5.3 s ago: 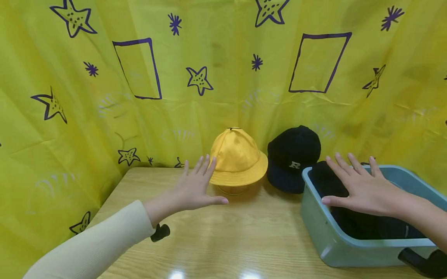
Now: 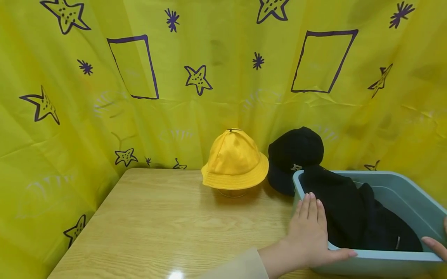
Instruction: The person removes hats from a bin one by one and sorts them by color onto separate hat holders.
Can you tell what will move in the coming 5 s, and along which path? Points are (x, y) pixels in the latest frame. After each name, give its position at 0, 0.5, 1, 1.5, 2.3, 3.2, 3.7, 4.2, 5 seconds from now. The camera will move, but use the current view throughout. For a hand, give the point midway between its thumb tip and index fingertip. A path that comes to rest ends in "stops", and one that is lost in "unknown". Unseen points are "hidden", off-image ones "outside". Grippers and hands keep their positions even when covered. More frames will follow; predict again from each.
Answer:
light blue plastic bin: (374, 223) (365, 223) (352, 223) (334, 222) (315, 222) (300, 222) (287, 223) (271, 220) (259, 222)
left hand: (343, 227) (329, 226) (317, 226) (299, 226) (277, 226) (260, 229) (244, 229) (227, 229) (212, 227)

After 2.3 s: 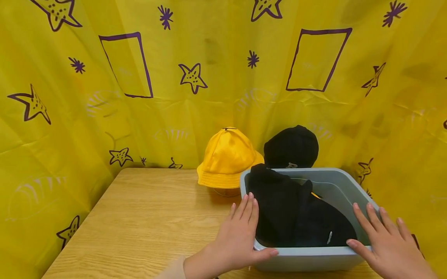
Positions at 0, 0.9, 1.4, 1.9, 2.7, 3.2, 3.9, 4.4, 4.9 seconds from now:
light blue plastic bin: (309, 220) (294, 221) (282, 221) (266, 219) (254, 220) (251, 221) (254, 219) stops
left hand: (272, 224) (255, 227) (239, 228) (222, 228) (207, 226) (204, 228) (206, 222) unknown
right hand: (354, 218) (347, 222) (333, 224) (314, 223) (300, 223) (296, 224) (299, 210) (283, 201) (258, 204)

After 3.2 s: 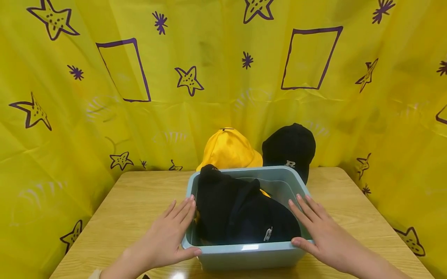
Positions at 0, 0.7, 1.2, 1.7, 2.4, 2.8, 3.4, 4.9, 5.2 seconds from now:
navy cap with white block R: (263, 219) (263, 219) (263, 219) (263, 219) (259, 218) (259, 217) (261, 207) (273, 161) (277, 158)
right hand: (294, 220) (295, 206) (279, 197) (255, 201) (253, 211) (256, 210) (267, 193) (309, 147) (313, 141)

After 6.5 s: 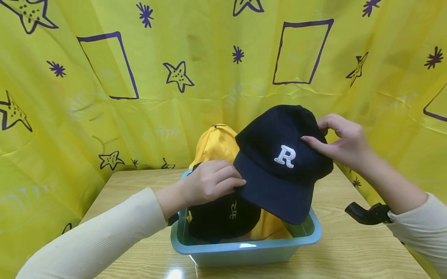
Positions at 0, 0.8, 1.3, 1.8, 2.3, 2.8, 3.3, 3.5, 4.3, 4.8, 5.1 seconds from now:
navy cap with white block R: (283, 160) (277, 139) (278, 115) (288, 82) (292, 81) (286, 104) (283, 122) (284, 130) (282, 137) stops
left hand: (246, 182) (252, 154) (257, 130) (273, 103) (279, 103) (276, 121) (277, 145) (279, 154) (282, 167) (278, 162) (271, 160)
right hand: (316, 138) (318, 125) (306, 140) (321, 112) (320, 108) (311, 126) (308, 145) (308, 152) (303, 164) (301, 161) (298, 157)

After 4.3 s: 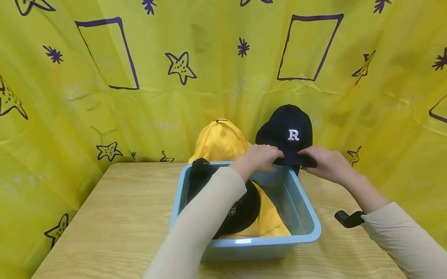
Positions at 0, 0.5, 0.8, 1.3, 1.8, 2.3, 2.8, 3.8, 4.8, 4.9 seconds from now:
black cap with gothic R: (233, 208) (233, 208) (233, 208) (233, 208) (233, 208) (233, 208) (233, 208) (231, 204) (243, 174) (248, 172)
left hand: (284, 164) (281, 160) (274, 158) (250, 176) (208, 199) (194, 216) (192, 219) stops
right hand: (306, 162) (304, 159) (301, 155) (291, 153) (270, 158) (237, 168) (218, 185) (229, 196) (264, 169) (268, 166)

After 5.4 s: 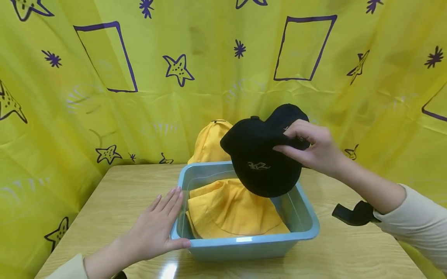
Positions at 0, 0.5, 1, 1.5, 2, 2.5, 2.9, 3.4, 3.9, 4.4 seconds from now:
black cap with gothic R: (263, 157) (274, 142) (287, 135) (296, 128) (304, 131) (309, 129) (299, 122) (304, 92) (307, 67) (296, 81)
left hand: (191, 218) (208, 203) (267, 175) (275, 160) (265, 152) (270, 134) (276, 121) (284, 101) (278, 95) (275, 104)
right hand: (284, 149) (297, 131) (309, 119) (331, 111) (337, 108) (342, 110) (328, 117) (330, 108) (344, 92) (322, 103)

